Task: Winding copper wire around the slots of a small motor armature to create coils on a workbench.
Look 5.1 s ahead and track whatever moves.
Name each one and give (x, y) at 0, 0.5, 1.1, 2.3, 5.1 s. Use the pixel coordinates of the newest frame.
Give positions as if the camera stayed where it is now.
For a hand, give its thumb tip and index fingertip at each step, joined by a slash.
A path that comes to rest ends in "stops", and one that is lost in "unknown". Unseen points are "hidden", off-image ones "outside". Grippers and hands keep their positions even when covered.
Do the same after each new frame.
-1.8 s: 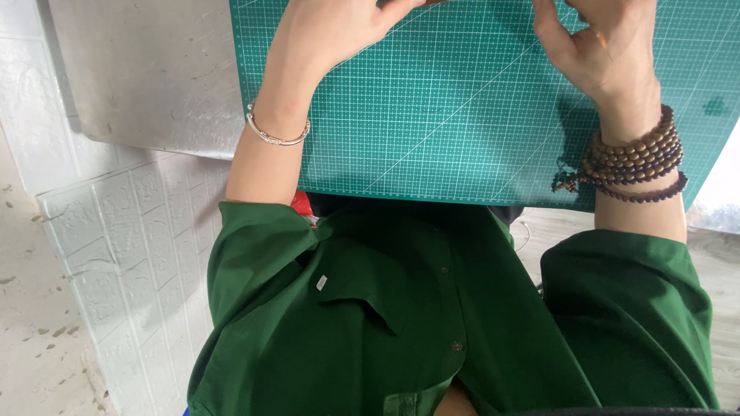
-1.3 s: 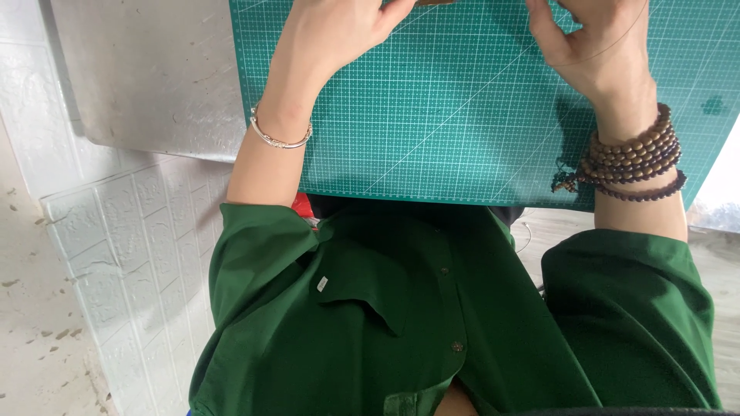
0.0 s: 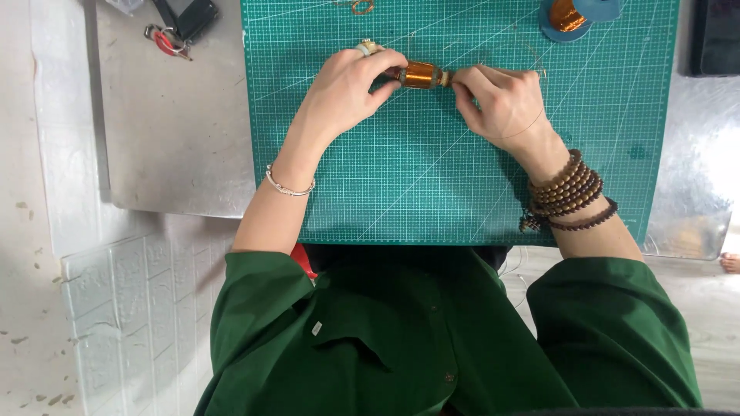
thin copper wire strand: (526, 49) (531, 49) (522, 39) (542, 93) hidden
left hand: (397, 83)/(406, 64) (398, 84)/(409, 63) (404, 85)/(410, 66) (407, 83)/(409, 67) (326, 116)/(317, 116)

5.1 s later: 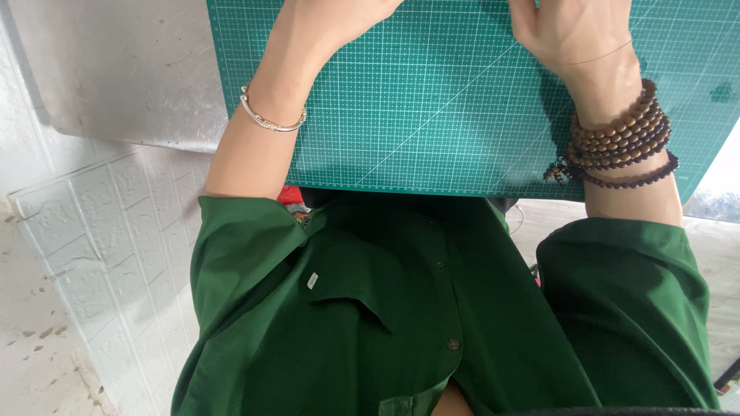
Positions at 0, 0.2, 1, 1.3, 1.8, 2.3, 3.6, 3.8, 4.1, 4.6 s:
thin copper wire strand: hidden hidden (648, 54) outside outside outside (508, 8) outside outside outside

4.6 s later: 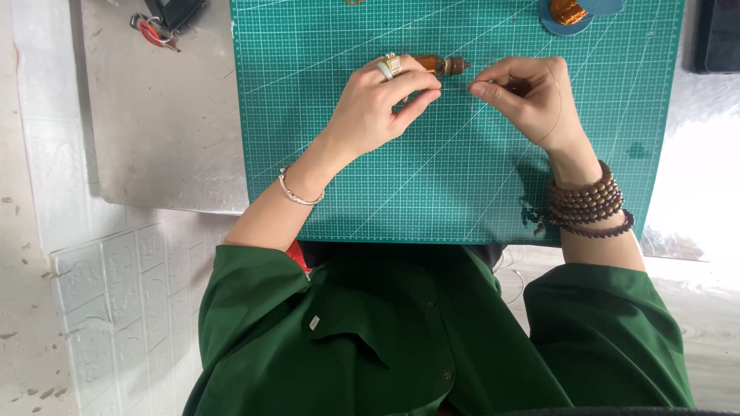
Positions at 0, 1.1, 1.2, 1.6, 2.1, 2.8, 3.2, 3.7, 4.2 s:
thin copper wire strand: (465, 88) (473, 80) (463, 87) (454, 97) (452, 97) (460, 95) (446, 99) (452, 93) (444, 102)
left hand: (439, 91)/(437, 87) (428, 83)/(427, 67) (447, 102)/(439, 70) (449, 106)/(439, 95) (439, 93)/(436, 95) (435, 93)/(432, 95) (438, 98)/(432, 97) (440, 97)/(440, 82) (427, 94)/(424, 99)
right hand: (470, 86)/(472, 88) (473, 80)/(475, 80) (464, 86)/(465, 88) (456, 97)/(455, 100) (456, 100)/(454, 99) (464, 92)/(463, 94) (453, 103)/(446, 94) (458, 95)/(455, 94) (450, 105)/(450, 105)

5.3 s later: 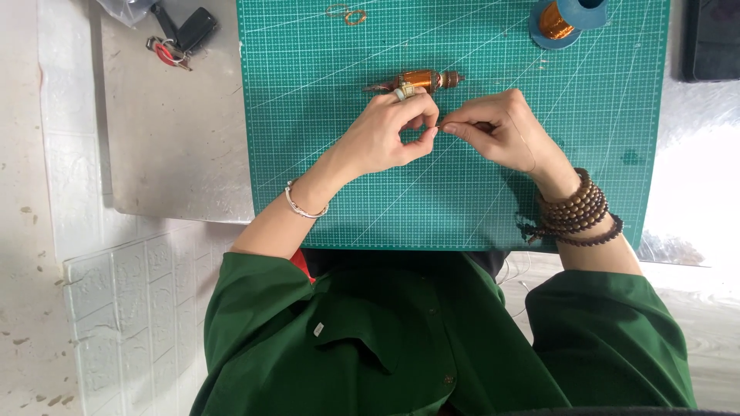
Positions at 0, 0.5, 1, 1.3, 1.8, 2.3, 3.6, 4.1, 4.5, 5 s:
thin copper wire strand: (441, 126) (443, 120) (448, 115) (447, 115) (451, 113) (444, 116) (449, 120) (461, 110) (470, 103) (461, 115)
left hand: (435, 132)/(431, 133) (430, 123)/(427, 126) (438, 116)/(436, 111) (437, 114)/(434, 120) (436, 126)/(445, 103) (429, 115)/(434, 111) (440, 115)/(440, 118) (429, 107)/(426, 108) (418, 94)/(418, 98) (444, 112)/(434, 103)
right hand: (444, 122)/(438, 131) (455, 115)/(446, 124) (455, 118)/(451, 118) (455, 117)/(451, 117) (458, 117)/(453, 115) (452, 117)/(448, 123) (455, 117)/(449, 123) (477, 110)/(474, 113) (490, 101)/(489, 106) (464, 117)/(462, 122)

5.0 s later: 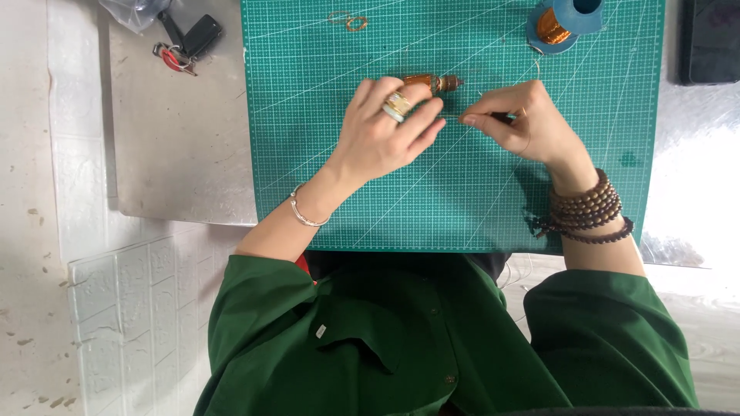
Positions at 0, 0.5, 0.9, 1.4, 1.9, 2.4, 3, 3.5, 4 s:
thin copper wire strand: (460, 118) (451, 124) (458, 118) (469, 104) (481, 92) (452, 104) (448, 112) (443, 121) (461, 104)
left hand: (443, 114)/(434, 105) (440, 119)/(439, 124) (432, 115)/(434, 119) (424, 102)/(419, 110) (424, 101)/(419, 107) (430, 104)/(421, 111) (433, 111)/(426, 112) (433, 118)/(430, 123) (424, 102)/(423, 109)
right hand: (463, 120)/(462, 125) (457, 120)/(454, 134) (472, 112)/(469, 126) (490, 102)/(491, 107) (505, 87)/(506, 93) (455, 120)/(458, 102) (457, 112)/(454, 110) (447, 118)/(446, 123) (478, 102)/(478, 107)

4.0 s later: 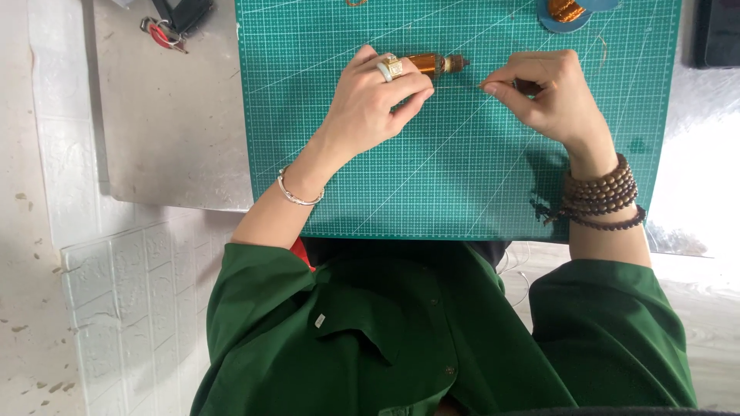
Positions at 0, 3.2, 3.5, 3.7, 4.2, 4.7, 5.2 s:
thin copper wire strand: (467, 87) (462, 73) (460, 77) (458, 77) (459, 72) stops
right hand: (485, 85)/(484, 90) (465, 65)/(470, 73) (462, 68)/(464, 73) (459, 68)/(463, 73) (463, 64)/(463, 64) (470, 59)/(472, 66) (465, 59)/(466, 70)

